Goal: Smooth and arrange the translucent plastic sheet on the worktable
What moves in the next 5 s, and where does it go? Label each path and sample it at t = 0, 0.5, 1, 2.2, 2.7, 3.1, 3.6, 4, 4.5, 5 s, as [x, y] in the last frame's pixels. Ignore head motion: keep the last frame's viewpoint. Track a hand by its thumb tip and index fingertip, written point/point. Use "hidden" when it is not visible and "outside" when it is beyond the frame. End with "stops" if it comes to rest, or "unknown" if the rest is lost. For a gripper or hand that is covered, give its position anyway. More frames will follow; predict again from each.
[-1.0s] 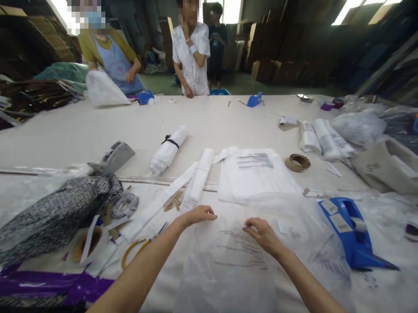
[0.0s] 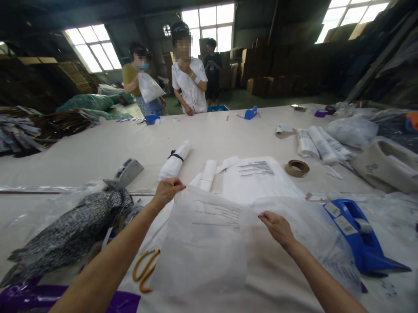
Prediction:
translucent plastic bag with barcode label: [206, 239] [218, 228] [217, 241] [216, 245] [222, 248] [222, 248] [221, 248] [220, 244] stops
left hand: [185, 185]/[182, 187] [168, 263]/[175, 251] [223, 250]/[226, 239] [229, 254]/[228, 235] [229, 253]/[227, 233] [231, 247]/[227, 230] [229, 245]/[226, 225] [229, 243]/[225, 227] [230, 242]/[225, 226] [229, 244]/[223, 224]
right hand: [260, 215]/[260, 220] [277, 252]/[269, 250] [271, 261]/[263, 258] [228, 209]/[233, 209] [233, 205]/[236, 205] [226, 217]/[228, 214] [226, 212]/[232, 216] [220, 202]/[231, 215] [220, 218]/[221, 222] [224, 206]/[224, 211]

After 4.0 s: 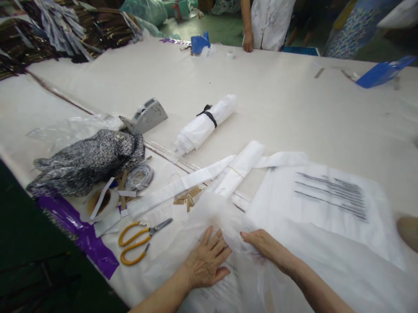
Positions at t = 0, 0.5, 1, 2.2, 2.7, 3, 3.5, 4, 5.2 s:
left hand: [230, 275]/[234, 249] [231, 275]/[234, 248] [230, 273]/[233, 243] [259, 225]/[258, 215] [264, 229]/[256, 236] [260, 230]/[253, 238] [252, 234]/[248, 243] [258, 222]/[251, 233] [255, 207]/[245, 210]
right hand: [243, 230]/[252, 254] [232, 249]/[231, 248] [248, 244]/[244, 241] [279, 211]/[266, 213] [274, 214]/[265, 225] [272, 213]/[266, 228] [268, 213]/[266, 229] [275, 220]/[267, 229] [250, 283]/[239, 286]

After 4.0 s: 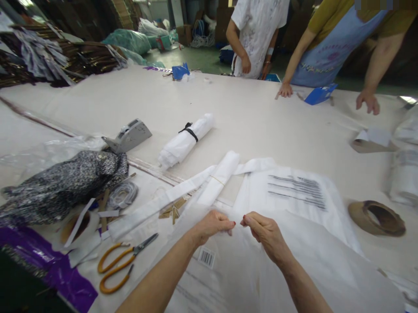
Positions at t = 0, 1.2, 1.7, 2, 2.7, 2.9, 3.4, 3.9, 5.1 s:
translucent plastic bag with barcode label: [206, 270] [206, 264] [204, 272] [201, 272] [198, 266] [195, 265] [194, 265] [196, 269] [201, 276]
left hand: [235, 222]/[231, 234] [235, 210]/[226, 213] [231, 221]/[234, 219] [234, 242]/[240, 239] [190, 216]/[189, 216] [189, 215]/[190, 218] [189, 217]/[190, 220] [196, 230]/[193, 237] [217, 231]/[213, 237]
right hand: [246, 216]/[243, 227] [228, 276]/[220, 283] [217, 209]/[224, 218] [207, 216]/[209, 212] [197, 212]/[201, 208] [191, 211]/[194, 209] [198, 214]/[203, 216] [209, 226]/[213, 228] [220, 252]/[213, 250]

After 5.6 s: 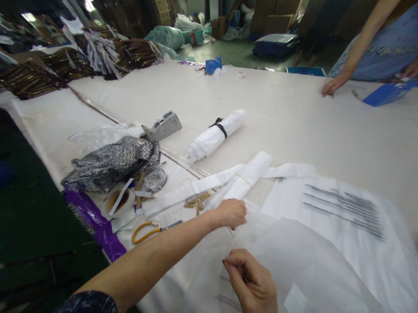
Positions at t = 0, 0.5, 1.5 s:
translucent plastic bag with barcode label: [219, 274] [227, 264] [249, 282]
left hand: [241, 222]/[239, 224] [238, 200]/[233, 209] [256, 276]/[256, 282]

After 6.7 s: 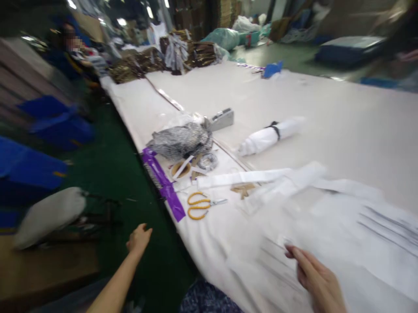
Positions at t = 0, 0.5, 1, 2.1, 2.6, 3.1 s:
translucent plastic bag with printed text: [359, 278] outside outside hidden hidden hidden
right hand: [297, 253]/[290, 252] [298, 255]/[284, 257] [316, 280]/[322, 281] unknown

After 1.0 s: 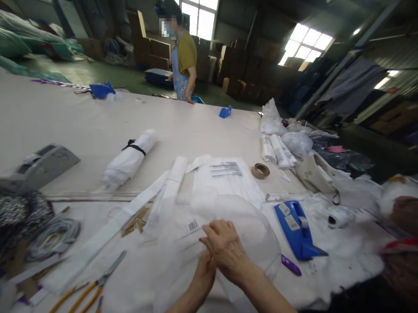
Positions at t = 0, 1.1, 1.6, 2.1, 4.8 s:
translucent plastic bag with printed text: [238, 243] [257, 237] [272, 226] [270, 226] hidden
right hand: [201, 239]/[204, 236] [260, 224]/[253, 223] [274, 232]/[271, 231] [284, 211]/[281, 210] [308, 304]/[308, 302]

